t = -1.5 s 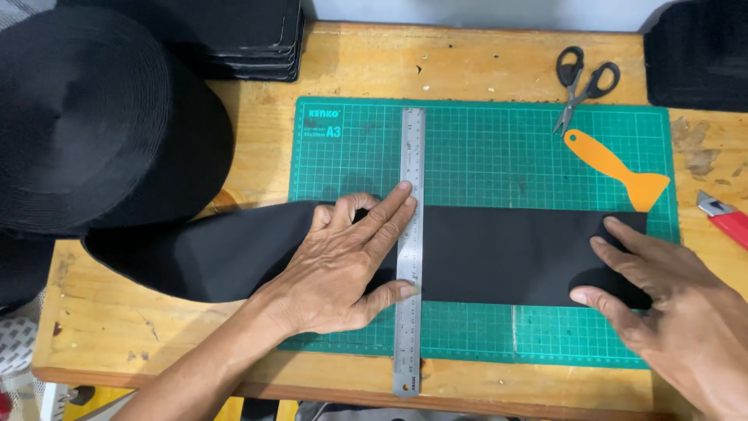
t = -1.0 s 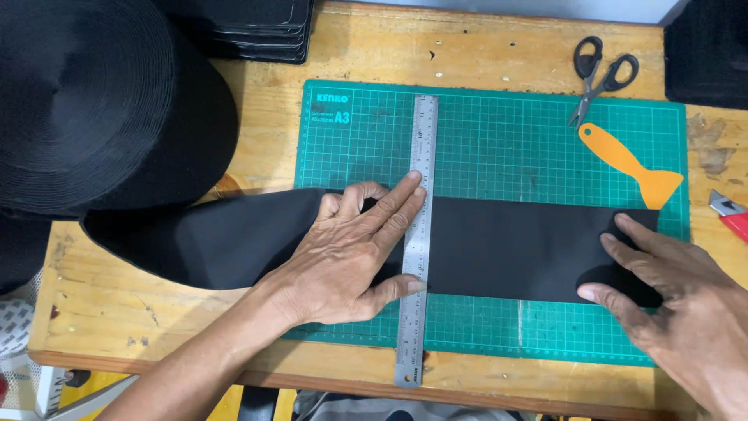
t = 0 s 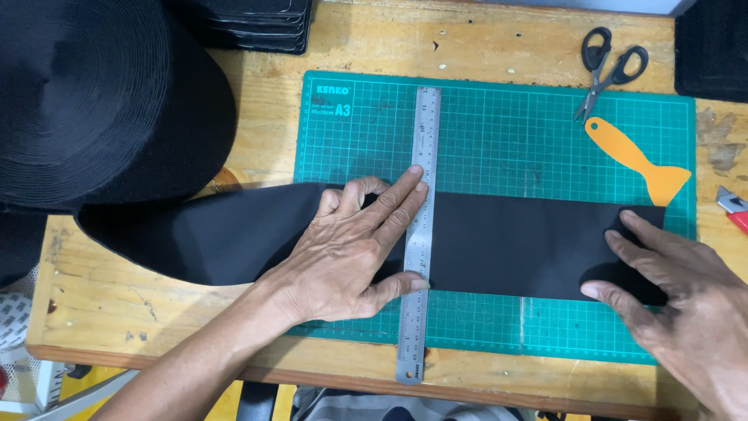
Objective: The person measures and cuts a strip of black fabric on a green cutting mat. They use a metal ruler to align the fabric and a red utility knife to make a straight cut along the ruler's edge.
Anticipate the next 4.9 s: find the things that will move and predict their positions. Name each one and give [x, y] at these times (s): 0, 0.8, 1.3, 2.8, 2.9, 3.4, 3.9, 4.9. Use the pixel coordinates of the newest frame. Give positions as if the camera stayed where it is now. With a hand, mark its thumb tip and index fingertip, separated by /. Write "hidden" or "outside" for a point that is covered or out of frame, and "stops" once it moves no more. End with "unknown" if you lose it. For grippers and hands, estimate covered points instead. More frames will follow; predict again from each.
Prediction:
right hand: [591, 288]/[614, 230] [595, 287]/[616, 234] [592, 286]/[610, 237] [592, 283]/[610, 235] [591, 282]/[610, 235] [595, 288]/[614, 234] [595, 290]/[618, 232] [474, 333]/[472, 293]

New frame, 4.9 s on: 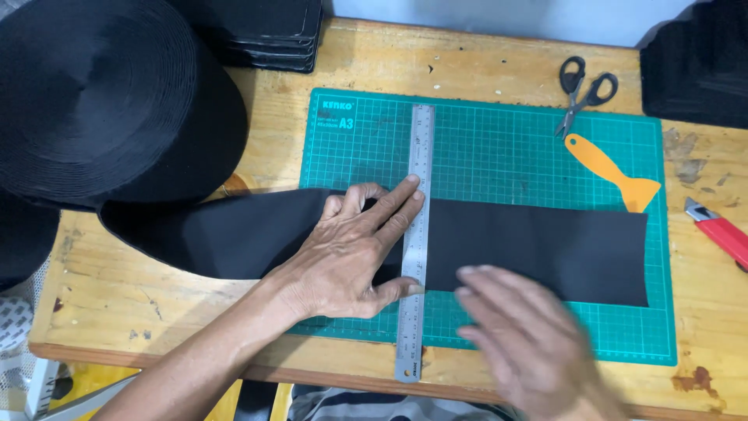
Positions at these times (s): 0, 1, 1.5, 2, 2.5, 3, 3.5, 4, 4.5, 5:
red utility knife: [727, 235] [727, 235] [727, 235] [727, 235] [743, 246] [701, 274] [479, 253] [457, 247] [444, 243] [436, 244]
left hand: [416, 290]/[421, 192] [414, 281]/[425, 210] [411, 285]/[423, 213] [420, 278]/[423, 212] [419, 279]/[424, 212] [420, 279]/[424, 211] [421, 277]/[425, 210] [420, 278]/[428, 210] stops
right hand: [465, 330]/[463, 292] [441, 300]/[417, 275] [436, 304]/[421, 270] [641, 143]/[621, 140] [727, 250]/[731, 265] [690, 268]/[730, 216] [467, 275]/[487, 210] [444, 267]/[460, 208] [433, 269]/[454, 204] [422, 277]/[444, 209]

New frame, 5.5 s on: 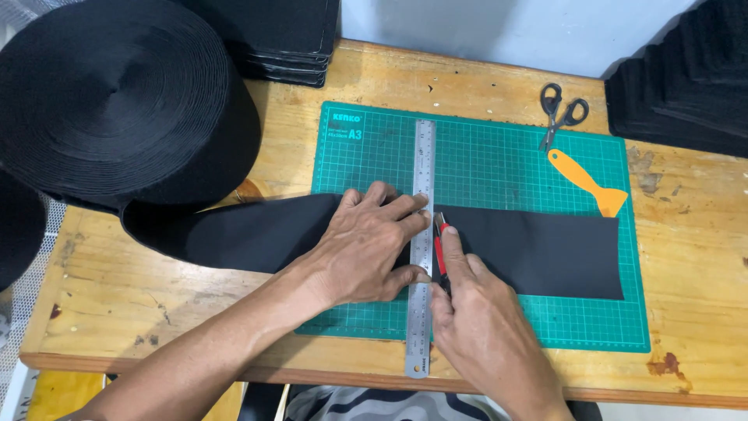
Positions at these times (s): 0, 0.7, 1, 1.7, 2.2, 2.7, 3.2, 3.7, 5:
red utility knife: [441, 255] [435, 278] [436, 289] [438, 308] [446, 260] [436, 253] [430, 268] [436, 301] [435, 334]
right hand: [430, 285]/[447, 224] [435, 309]/[446, 245] [437, 322]/[446, 253] [438, 338]/[448, 269] [444, 276]/[459, 219] [438, 267]/[451, 213] [432, 286]/[446, 229] [435, 322]/[449, 256] [435, 371]/[449, 297]

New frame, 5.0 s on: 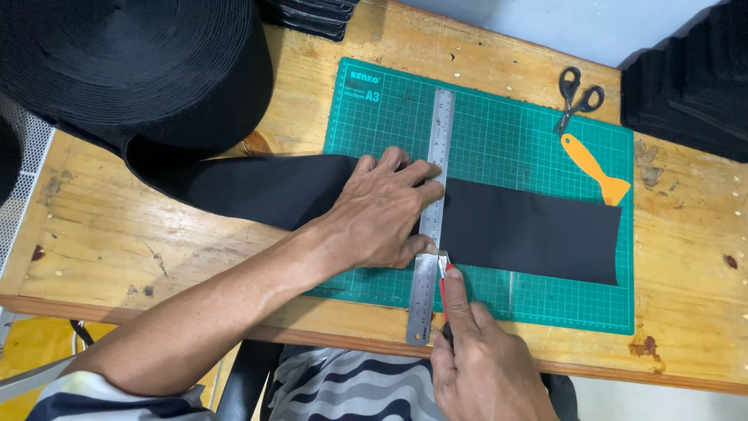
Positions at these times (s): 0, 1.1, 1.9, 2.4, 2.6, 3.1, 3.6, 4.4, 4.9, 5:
red utility knife: [446, 299] [465, 221] [450, 221] [448, 228] [450, 239] [445, 267] [445, 285] [448, 308] [477, 279] [471, 247]
right hand: [434, 339]/[454, 269] [457, 242]/[475, 182] [440, 241]/[459, 182] [438, 254]/[458, 191] [440, 267]/[458, 203] [436, 297]/[452, 231] [432, 317]/[452, 248] [437, 350]/[451, 276] [456, 299]/[476, 233] [458, 272]/[476, 210]

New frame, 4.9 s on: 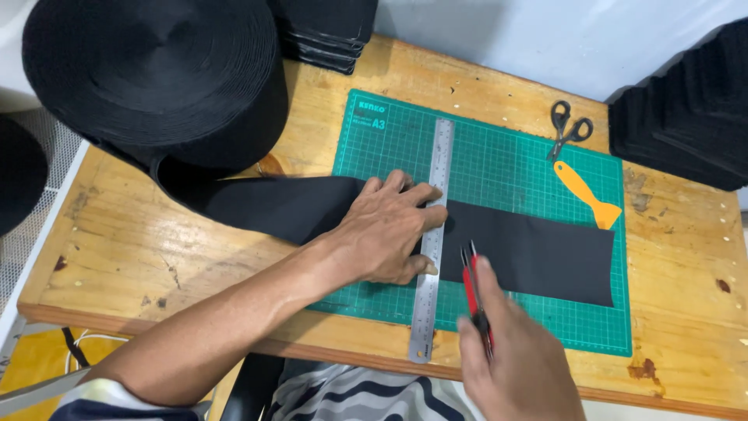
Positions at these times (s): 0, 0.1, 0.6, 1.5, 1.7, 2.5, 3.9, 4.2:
red utility knife: [476, 298] [470, 267] [456, 241] [449, 261] [450, 269] [447, 324] [637, 225] [637, 225]
rectangular black fabric piece: [528, 254] [528, 254] [528, 254] [528, 254] [528, 254] [528, 254] [521, 266] [543, 263]
right hand: [456, 317]/[474, 254] [457, 291]/[475, 231] [446, 257]/[464, 203] [442, 287]/[455, 227] [440, 296]/[455, 236] [437, 355]/[452, 285] [603, 253]/[613, 255] [628, 264]/[634, 263]

